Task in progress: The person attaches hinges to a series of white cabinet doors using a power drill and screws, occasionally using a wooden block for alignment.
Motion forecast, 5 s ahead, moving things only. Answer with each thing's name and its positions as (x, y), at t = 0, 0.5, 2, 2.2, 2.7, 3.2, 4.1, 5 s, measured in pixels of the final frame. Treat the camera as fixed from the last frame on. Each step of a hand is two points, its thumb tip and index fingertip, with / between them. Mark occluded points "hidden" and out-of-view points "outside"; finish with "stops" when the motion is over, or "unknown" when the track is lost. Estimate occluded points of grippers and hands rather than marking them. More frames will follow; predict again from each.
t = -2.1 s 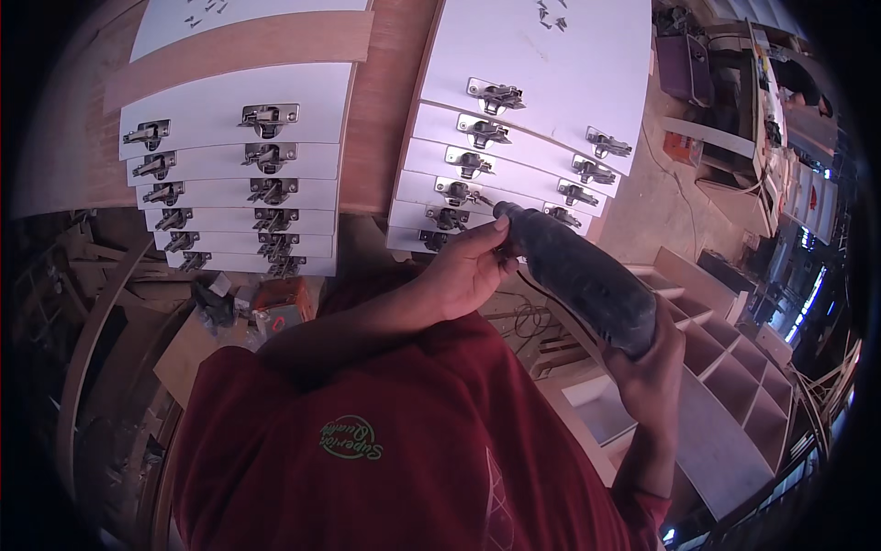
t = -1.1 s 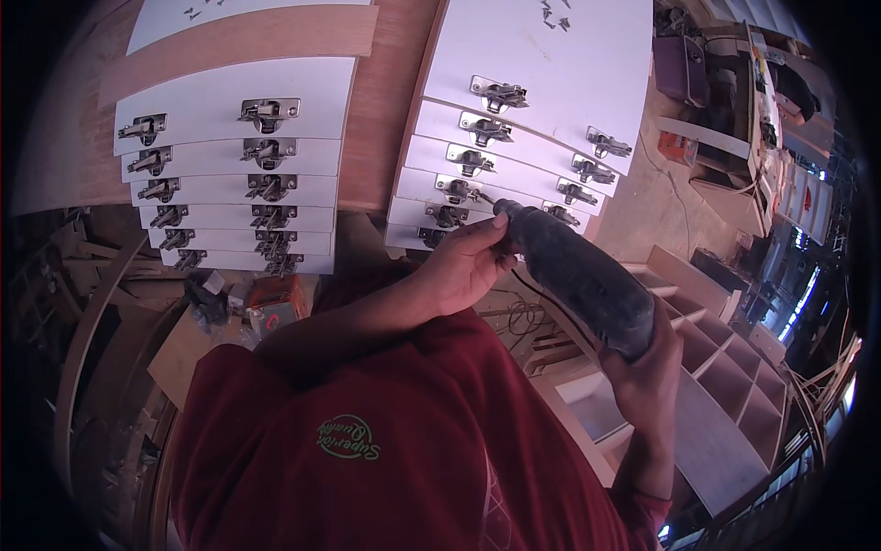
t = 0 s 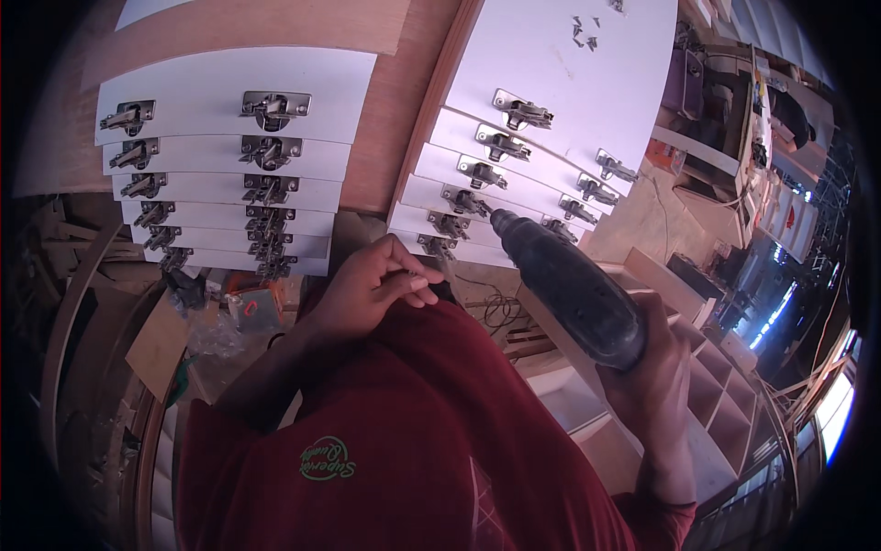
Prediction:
dark grey power drill: (571, 287) (570, 280) (574, 305) (570, 288) (566, 279) (568, 277) (571, 271) (571, 286)
left hand: (414, 269)/(415, 271) (408, 265)/(409, 260) (485, 228)/(510, 227) (478, 226)/(503, 229) (473, 219)/(497, 226) (473, 214)/(498, 226) (441, 204)/(456, 189) (547, 328)/(553, 217)
right hand: (603, 342)/(624, 307) (607, 321)/(627, 290) (597, 374)/(622, 325) (604, 361)/(623, 308) (599, 350)/(618, 298) (599, 346)/(619, 297) (605, 339)/(625, 287) (609, 332)/(621, 277)

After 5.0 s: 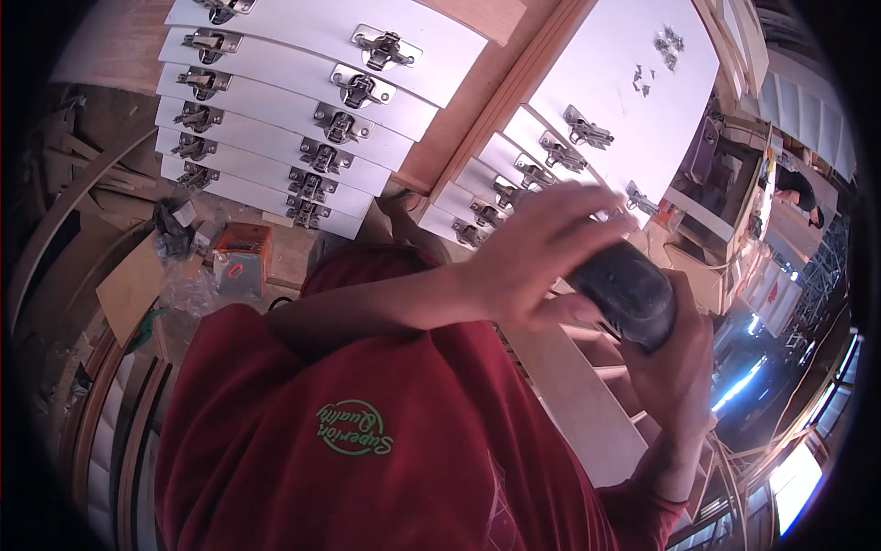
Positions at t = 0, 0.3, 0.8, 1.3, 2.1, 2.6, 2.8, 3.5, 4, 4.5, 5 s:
dark grey power drill: (613, 280) (609, 281) (606, 272) (590, 276) (575, 336) (569, 325) (568, 329) (576, 314) (587, 320) (584, 345) (570, 358)
left hand: (597, 308)/(614, 215) (594, 336)/(626, 226) (595, 324)/(616, 218) (570, 316)/(586, 217) (609, 66)/(621, 63) (602, 57)/(610, 58) (597, 52)/(603, 52) (614, 26)/(617, 33) (620, 134)/(620, 135) (539, 220)/(540, 220) (533, 260)/(538, 270)
right hand: (632, 330)/(650, 282) (620, 324)/(647, 285) (617, 317)/(647, 276) (624, 320)/(635, 265) (554, 386)/(569, 357) (551, 368)/(568, 340) (550, 369)/(569, 342) (556, 361)/(577, 331) (559, 372)/(577, 347) (567, 387)/(578, 361) (564, 395)/(574, 372)

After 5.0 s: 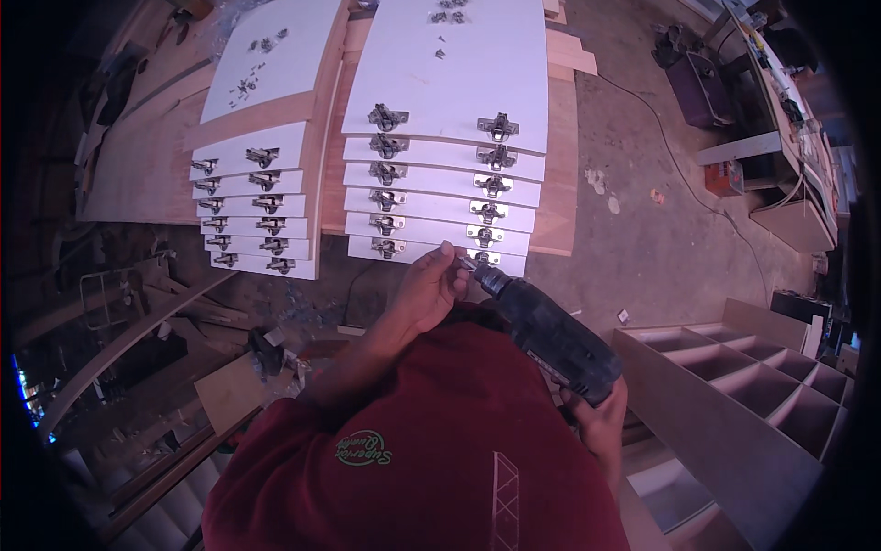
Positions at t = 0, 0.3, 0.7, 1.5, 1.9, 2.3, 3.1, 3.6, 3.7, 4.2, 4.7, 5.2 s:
dark grey power drill: (557, 340) (579, 342) (603, 348) (616, 347) (622, 317) (592, 283) (581, 280) (576, 291) (572, 291) (567, 277) (562, 267) (553, 265)
small metal screw: hidden hidden hidden (521, 261) (526, 249) (501, 235) (496, 232) (497, 234) (496, 234) (490, 230) hidden hidden
left hand: (445, 243)/(464, 253) (475, 246)/(491, 260) (509, 248)/(524, 261) (511, 255)/(524, 264) (517, 250)/(536, 255) (509, 259)/(525, 259) (507, 260)/(520, 260) (499, 286)/(516, 291) (487, 286)/(502, 291) (464, 252)/(463, 214) (474, 260)/(473, 241) (476, 253)/(477, 243)
right hand: (565, 392)/(579, 361) (585, 399)/(602, 373) (604, 406)/(626, 374) (617, 407)/(638, 378) (629, 378)/(649, 343) (618, 334)/(632, 287) (611, 328)/(623, 278) (596, 344)/(615, 294) (597, 341)/(612, 290) (593, 323)/(605, 273) (590, 301)/(598, 247) (598, 288)/(592, 240)

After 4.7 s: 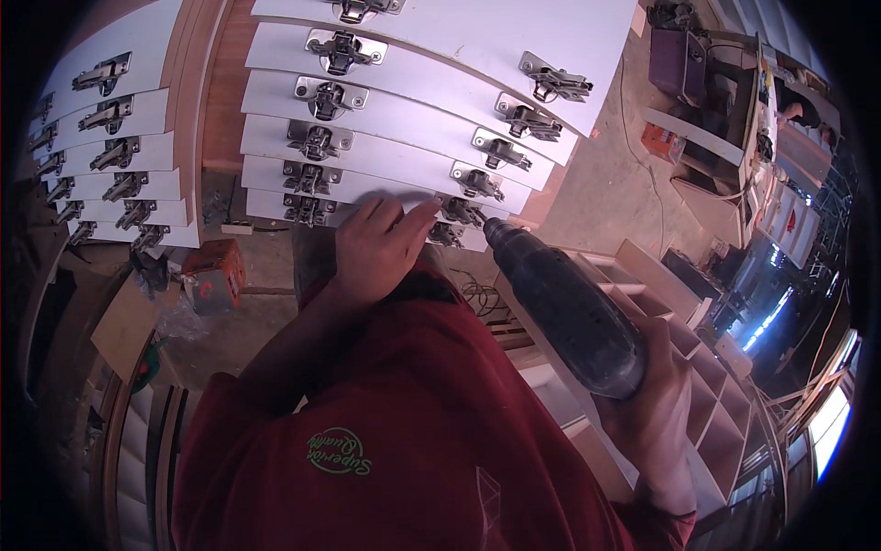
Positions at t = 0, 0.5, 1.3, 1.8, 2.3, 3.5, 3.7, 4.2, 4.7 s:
dark grey power drill: (569, 310) (560, 306) (595, 361) (547, 356) (545, 354) (570, 319) (564, 308) stops
left hand: (427, 224)/(434, 204) (432, 216)/(438, 206) (367, 206)/(380, 186) (379, 189)/(392, 184) (360, 192)/(374, 185) (477, 248)/(502, 251) (472, 242)/(500, 246) stops
right hand: (592, 367)/(620, 313) (604, 356)/(623, 312) (582, 425)/(611, 370) (539, 409)/(566, 362) (542, 397)/(563, 359) (591, 393)/(616, 342) (593, 386)/(616, 334) (582, 378)/(627, 314) (580, 374)/(610, 331)

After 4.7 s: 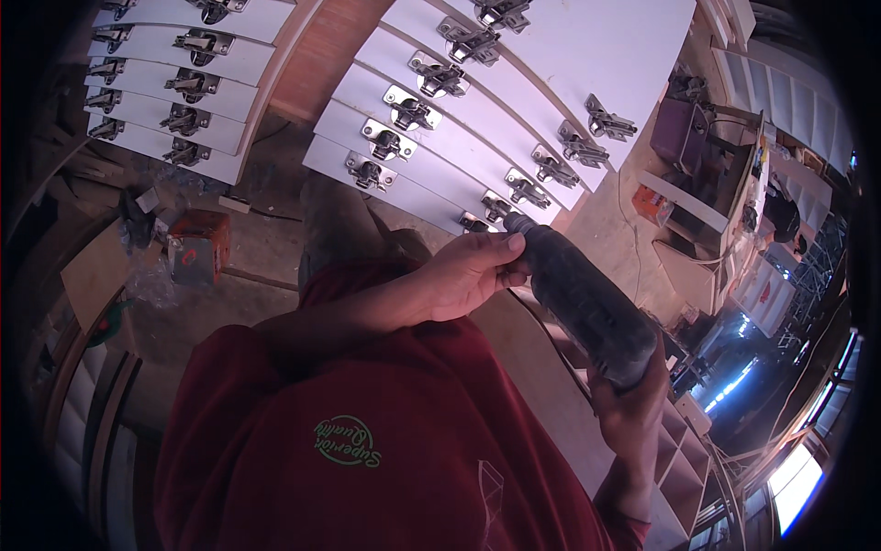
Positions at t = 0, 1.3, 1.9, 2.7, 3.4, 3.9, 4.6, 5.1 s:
dark grey power drill: (586, 302) (583, 272) (588, 321) (539, 338) (494, 291) (499, 290) (497, 286) (489, 280)
left hand: (513, 236)/(531, 247) (438, 261)/(439, 258) (410, 223)/(424, 226) (438, 189)/(458, 195) (418, 189)/(446, 198) (421, 187)/(449, 198) (415, 186)/(445, 193) (409, 181)/(439, 187)
right hand: (597, 366)/(626, 327) (617, 322)/(642, 288) (620, 390)/(644, 338) (531, 407)/(554, 371) (504, 382)/(549, 336) (506, 383)/(551, 335) (512, 383)/(561, 328) (512, 388)/(560, 313)

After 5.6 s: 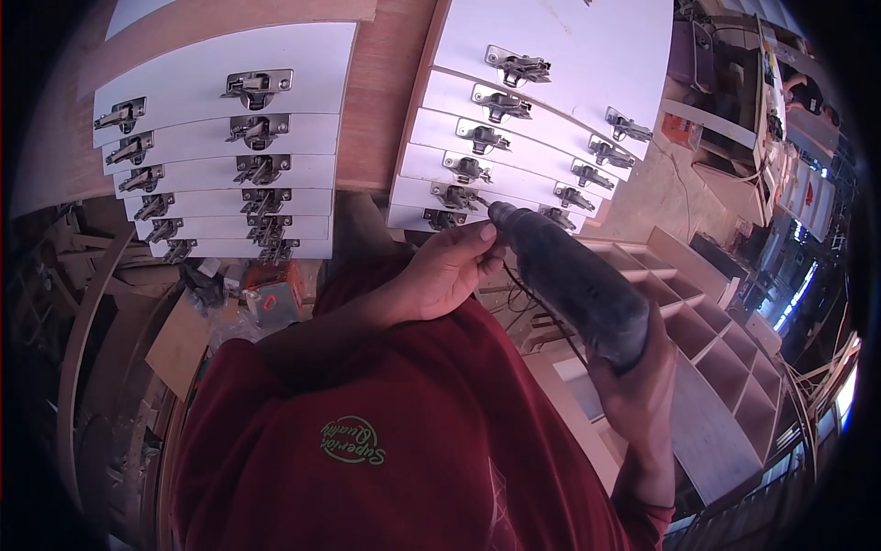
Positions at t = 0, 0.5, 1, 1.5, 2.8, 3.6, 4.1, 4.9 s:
dark grey power drill: (573, 282) (576, 276) (559, 280) (555, 275) (567, 325) (528, 325) (513, 326) (577, 315)
left hand: (482, 229)/(503, 231) (433, 224)/(434, 217) (427, 178)/(390, 150) (432, 170)/(401, 134) (404, 202)/(414, 199) (379, 218)/(387, 222) (370, 204)/(382, 206) (477, 230)/(499, 227)
right hand: (596, 351)/(620, 302) (609, 332)/(627, 285) (595, 328)/(617, 290) (589, 321)/(614, 285) (578, 367)/(589, 329) (545, 361)/(554, 327) (537, 374)/(548, 325) (582, 385)/(611, 342)

